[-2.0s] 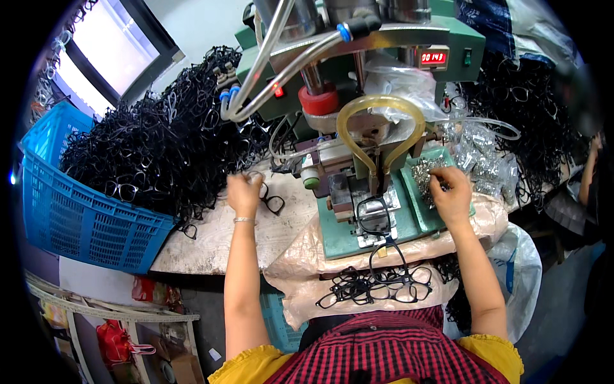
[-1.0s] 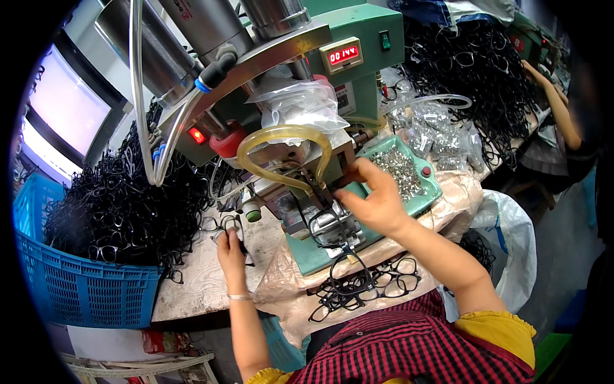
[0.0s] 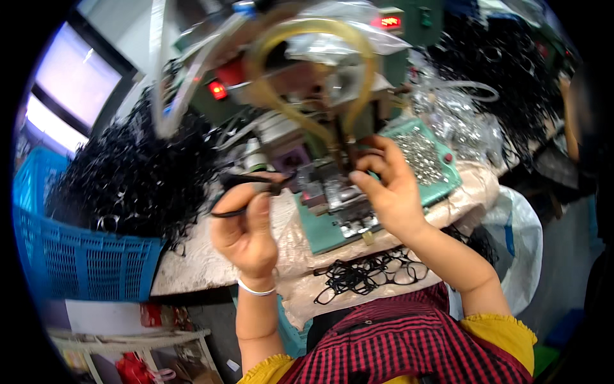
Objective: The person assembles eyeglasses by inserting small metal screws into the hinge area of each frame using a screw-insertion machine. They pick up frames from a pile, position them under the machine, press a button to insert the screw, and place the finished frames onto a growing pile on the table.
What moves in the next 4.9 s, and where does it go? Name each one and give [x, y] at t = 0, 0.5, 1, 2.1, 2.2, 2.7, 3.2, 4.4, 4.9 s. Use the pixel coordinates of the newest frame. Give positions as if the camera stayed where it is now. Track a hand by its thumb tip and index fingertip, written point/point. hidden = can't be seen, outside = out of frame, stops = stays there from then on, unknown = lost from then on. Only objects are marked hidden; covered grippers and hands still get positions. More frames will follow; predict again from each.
black eyeglass frame: [251, 190] [283, 201] [361, 230] [368, 229] [368, 229] [368, 229] hidden hidden hidden
black eyeglass frame: hidden [240, 213] [240, 213] [212, 223] [206, 223] [240, 205] [255, 191] [365, 229] [365, 229]
black eyeglass frame: [230, 195] [230, 195] [230, 195] [230, 195] [230, 195] [230, 195] [230, 195] [266, 226] [240, 161]
left hand: [263, 200]/[258, 190] [290, 219]/[293, 214] [365, 242]/[369, 234] [204, 211]/[207, 214] [203, 205]/[205, 206] [232, 201]/[236, 201] [243, 204]/[244, 191] [259, 209]/[255, 216] [246, 146]/[241, 155]
right hand: [355, 178]/[362, 141] [364, 187]/[373, 144] [423, 165]/[426, 160] [431, 158]/[430, 151] [417, 155]/[416, 148] [379, 177]/[380, 160] [357, 185]/[362, 153] [424, 160]/[423, 153] [428, 166]/[426, 161]

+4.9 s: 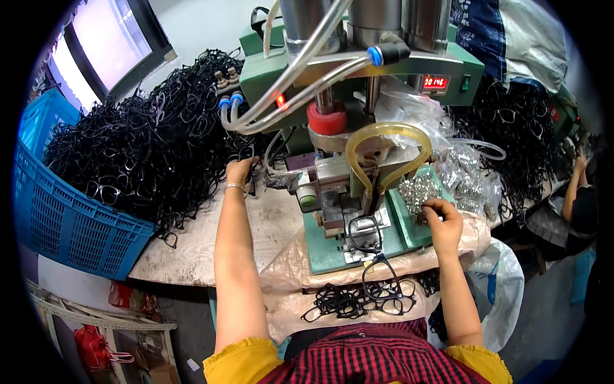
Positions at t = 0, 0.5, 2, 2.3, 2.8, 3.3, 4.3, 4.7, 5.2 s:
black eyeglass frame: [247, 171] [237, 200] [372, 257] [372, 257] [372, 257] [372, 257] hidden hidden hidden
black eyeglass frame: hidden hidden hidden hidden [226, 205] [271, 229] [274, 256] [278, 233] [310, 248]
left hand: [256, 157]/[248, 165] [244, 210]/[229, 197] [230, 241]/[226, 235] [267, 189]/[257, 190] [230, 206]/[232, 215] [256, 237]/[257, 224] [288, 251]/[283, 240] [274, 239]/[274, 230] [312, 262]/[310, 248]
right hand: [429, 209]/[428, 204] [385, 207]/[392, 190] [440, 204]/[440, 198] [406, 191]/[406, 185] [440, 237]/[440, 230] [375, 207]/[382, 183] [408, 204]/[408, 190] [425, 199]/[427, 198] [406, 221]/[406, 213]

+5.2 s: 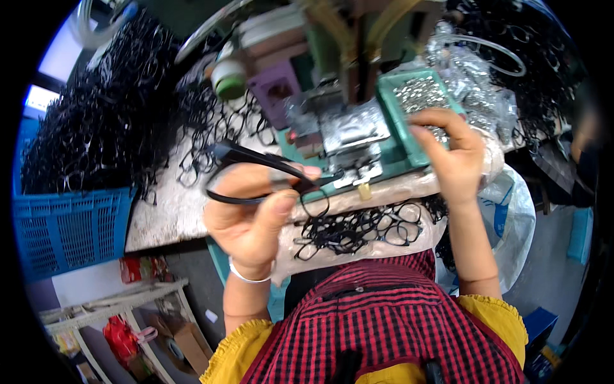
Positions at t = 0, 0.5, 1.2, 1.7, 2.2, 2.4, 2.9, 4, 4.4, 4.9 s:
black eyeglass frame: [267, 177] [207, 99] [371, 187] [373, 182] [373, 182] [373, 182] [373, 182] [369, 200] [385, 204] [372, 183]
left hand: [279, 197]/[272, 174] [193, 122]/[196, 101] [363, 203]/[371, 193] [242, 174]/[227, 181] [295, 202]/[296, 213] [196, 172]/[202, 185] [247, 197]/[233, 193] [358, 181]/[389, 207] [377, 157]/[398, 178] [236, 202]/[224, 197]
right hand: [415, 131]/[414, 121] [358, 117]/[371, 83] [434, 107]/[439, 103] [439, 104]/[437, 97] [442, 107]/[439, 99] [467, 126]/[466, 117] [396, 105]/[394, 91] [438, 131]/[444, 124] [443, 103]/[444, 98] [451, 122]/[452, 116]

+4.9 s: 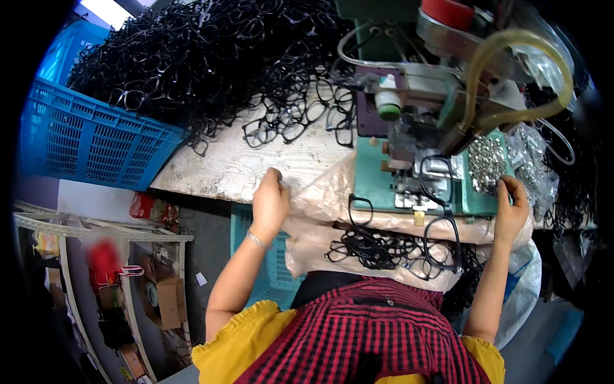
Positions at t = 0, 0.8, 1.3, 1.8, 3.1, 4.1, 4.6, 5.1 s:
black eyeglass frame: hidden hidden hidden hidden hidden [262, 132] [263, 129] [327, 128]
left hand: [293, 185]/[282, 176] [310, 164]/[301, 166] [315, 152]/[317, 163] [466, 213]/[468, 208] [437, 183]/[450, 209] [358, 110]/[345, 84] [275, 136]/[273, 134] [297, 129]/[304, 118]
right hand: [502, 184]/[504, 180] [505, 219]/[508, 214] [455, 155]/[469, 135] [490, 171]/[485, 149] [495, 168]/[498, 168] [486, 169]/[488, 162] [493, 196]/[494, 189] [456, 152]/[472, 125]

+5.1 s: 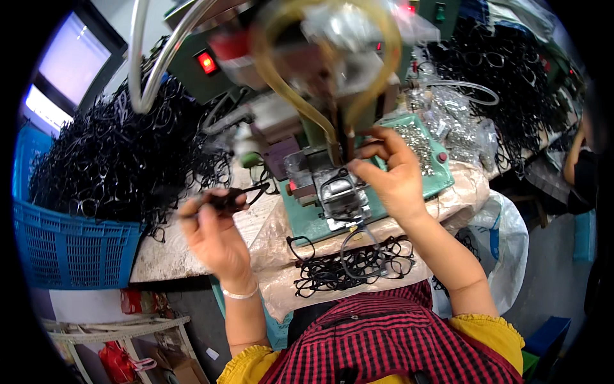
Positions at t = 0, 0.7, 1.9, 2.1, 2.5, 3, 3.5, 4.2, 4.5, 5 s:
black eyeglass frame: [225, 200] [208, 187] [353, 225] [353, 225] [353, 225] [353, 225] hidden hidden hidden hidden
black eyeglass frame: hidden hidden [214, 204] [217, 201] [224, 197] [224, 204] [314, 229] [352, 227] stops
black eyeglass frame: hidden hidden [189, 217] [189, 217] [189, 217] [189, 217] [189, 217] [189, 217] [206, 233] [200, 171]
left hand: [207, 208]/[209, 196] [230, 196]/[233, 185] [283, 166]/[250, 149] [243, 174]/[232, 162] [231, 205]/[226, 204] [221, 206]/[221, 201] [320, 234]/[319, 234] [321, 234]/[323, 225] [210, 241]/[207, 229] [202, 174]/[200, 165]
right hand: [353, 164]/[362, 131] [358, 181]/[357, 141] [410, 151]/[408, 145] [410, 159]/[409, 151] [412, 168]/[411, 161] [352, 165]/[359, 137] [394, 176]/[393, 154] [403, 149]/[406, 142] [420, 138]/[420, 136] [402, 154]/[401, 148]

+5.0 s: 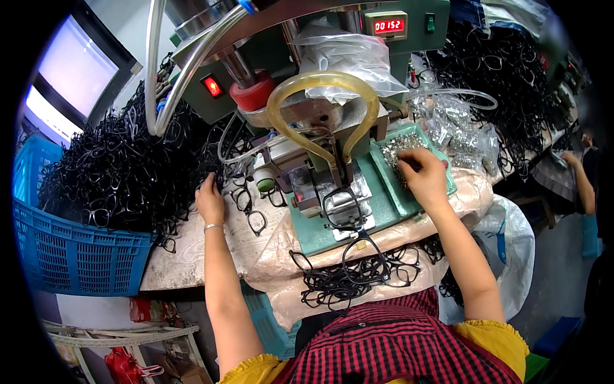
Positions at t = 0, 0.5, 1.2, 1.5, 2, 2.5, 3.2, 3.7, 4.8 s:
black eyeglass frame: [211, 182] [218, 194] [213, 174] [298, 239] [349, 216] [355, 234] [355, 234] [355, 234] hidden
black eyeglass frame: hidden hidden hidden hidden hidden hidden hidden [234, 207] [353, 231]
left hand: [213, 185]/[211, 177] [221, 194]/[219, 189] [207, 187]/[212, 168] [302, 243]/[306, 234] [347, 243]/[355, 234] [268, 217]/[257, 214] [225, 200]/[224, 199] [228, 205]/[229, 199] [351, 244]/[357, 239]
right hand: [404, 164]/[404, 158] [369, 174]/[370, 150] [345, 181]/[351, 151] [382, 193]/[385, 168] [410, 167]/[414, 164] [397, 163]/[398, 155] [428, 186]/[426, 178] [358, 177]/[367, 157] [401, 165]/[401, 158]

